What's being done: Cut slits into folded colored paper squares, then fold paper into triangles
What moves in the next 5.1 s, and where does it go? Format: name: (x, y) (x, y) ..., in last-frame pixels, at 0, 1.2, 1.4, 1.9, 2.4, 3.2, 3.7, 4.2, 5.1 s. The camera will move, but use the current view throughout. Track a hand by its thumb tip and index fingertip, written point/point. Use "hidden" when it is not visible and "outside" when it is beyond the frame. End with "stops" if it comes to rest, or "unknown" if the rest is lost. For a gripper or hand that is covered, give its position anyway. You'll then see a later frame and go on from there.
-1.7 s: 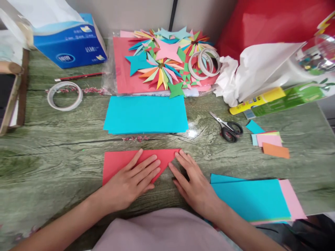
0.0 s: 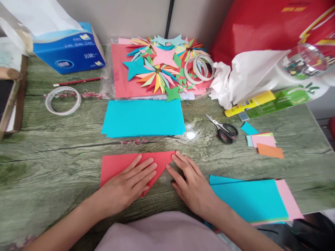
red paper sheet: (128, 161) (128, 161) (129, 161) (128, 162) (128, 162) (125, 164) (124, 171) (125, 172) (126, 176)
left hand: (144, 185)/(158, 174) (142, 185)/(157, 174) (142, 185)/(157, 174) (142, 186)/(157, 174) (142, 186)/(157, 174) (146, 186)/(158, 174) (163, 189)/(164, 171) (162, 190)/(163, 171) (164, 192)/(165, 171)
right hand: (174, 181)/(167, 168) (177, 177)/(172, 160) (177, 177)/(171, 161) (178, 176)/(171, 161) (178, 176)/(170, 162) (175, 171)/(171, 162) (167, 163)/(167, 162) (171, 162)/(170, 161) (166, 162)/(166, 165)

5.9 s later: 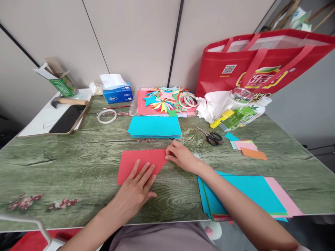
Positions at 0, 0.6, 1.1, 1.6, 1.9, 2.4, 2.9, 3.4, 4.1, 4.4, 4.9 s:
red paper sheet: (143, 159) (142, 167) (153, 168) (158, 172) (157, 171) (157, 169) (156, 168) (158, 168) (160, 170) (159, 170) (155, 172)
left hand: (157, 194)/(157, 176) (133, 190)/(131, 170) (135, 180)/(141, 178) (145, 164)/(147, 158) (143, 182)/(149, 170) (139, 181)/(151, 171) (141, 181)/(150, 171) (148, 190)/(155, 172) (145, 229)/(165, 186) (142, 232)/(165, 187) (146, 230)/(158, 179)
right hand: (166, 157)/(168, 157) (166, 159)/(165, 159) (166, 168)/(163, 168) (151, 166)/(159, 166) (154, 164)/(154, 157) (164, 171)/(158, 163) (163, 178)/(157, 163) (166, 168)/(156, 162) (166, 177)/(156, 166) (166, 176)/(157, 162) (162, 183)/(156, 172)

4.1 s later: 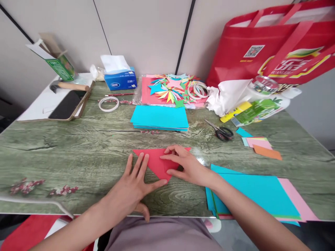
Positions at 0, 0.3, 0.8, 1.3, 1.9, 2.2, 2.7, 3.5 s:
red paper sheet: (163, 163) (162, 163) (158, 165) (159, 166) (165, 171) (167, 166) (165, 165) (171, 144)
left hand: (145, 220)/(168, 180) (142, 223)/(168, 181) (147, 222)/(161, 173) (140, 156)/(131, 140) (141, 159)/(136, 143) (152, 178)/(159, 179) (156, 184)/(157, 169) (141, 133)/(145, 126)
right hand: (169, 171)/(159, 159) (169, 170)/(161, 155) (165, 177)/(159, 165) (163, 180)/(158, 153) (168, 168)/(170, 167) (173, 182)/(168, 182) (178, 167)/(169, 166) (180, 147)/(178, 138)

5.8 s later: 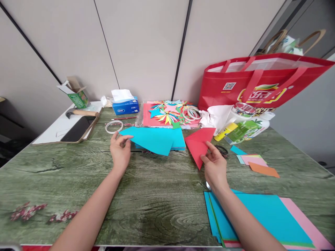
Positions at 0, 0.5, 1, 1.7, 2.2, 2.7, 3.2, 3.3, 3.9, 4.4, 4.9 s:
red paper sheet: (198, 144) (192, 137) (187, 142) stops
blue paper sheet: (149, 139) (149, 142) (143, 141) (165, 161) (164, 161) (165, 160) stops
left hand: (130, 140)/(133, 137) (134, 140)/(131, 134) (128, 135)/(121, 127) (156, 150)/(159, 143) (161, 155)/(161, 154) (158, 152)/(159, 156) stops
right hand: (201, 154)/(207, 141) (198, 151)/(199, 144) (188, 156)/(199, 137) (176, 160)/(177, 158) (175, 158)/(174, 150) (176, 158)/(174, 153) (176, 159)/(174, 153) (176, 159)/(174, 153) (177, 156)/(176, 152) stops

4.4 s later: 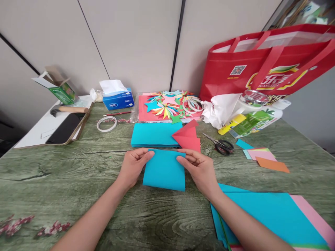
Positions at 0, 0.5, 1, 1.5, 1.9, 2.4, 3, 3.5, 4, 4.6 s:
blue paper sheet: (164, 169) (164, 170) (164, 171) (164, 173) (165, 180) (163, 181) (165, 192) (162, 195) (165, 190) (169, 198)
left hand: (155, 153)/(155, 157) (155, 153)/(154, 159) (155, 154)/(157, 157) (156, 153)/(157, 158) (155, 163)/(155, 166) (151, 163)/(157, 165) (161, 176)/(157, 174) (166, 195)/(160, 175) (164, 199)/(162, 169) (167, 202)/(163, 170)
right hand: (177, 158)/(176, 153) (178, 158)/(176, 153) (178, 157)/(176, 153) (177, 157)/(176, 155) (172, 163)/(172, 163) (173, 164)/(168, 161) (169, 169)/(164, 164) (168, 195)/(167, 196) unknown

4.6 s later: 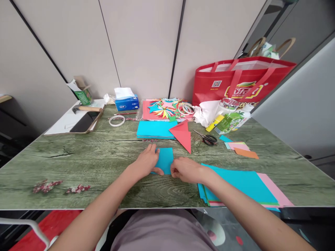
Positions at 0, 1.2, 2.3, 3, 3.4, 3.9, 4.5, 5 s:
red paper sheet: (183, 135) (182, 135) (156, 146) (157, 144) (162, 160) (167, 156) (165, 160) (156, 153)
blue paper sheet: (164, 160) (128, 157) (119, 148) stops
left hand: (163, 174)/(161, 153) (134, 153)/(127, 158) (149, 134)/(150, 132) (154, 146)/(154, 126) (160, 154)/(156, 129) (156, 147)/(160, 136) (162, 151)/(163, 140) (153, 140)/(152, 139)
right hand: (178, 174)/(175, 178) (185, 138)/(190, 126) (155, 162)/(151, 151) (165, 154)/(160, 151) (162, 157)/(161, 156) (164, 153)/(159, 146) (164, 147)/(160, 147) (164, 146)/(167, 139)

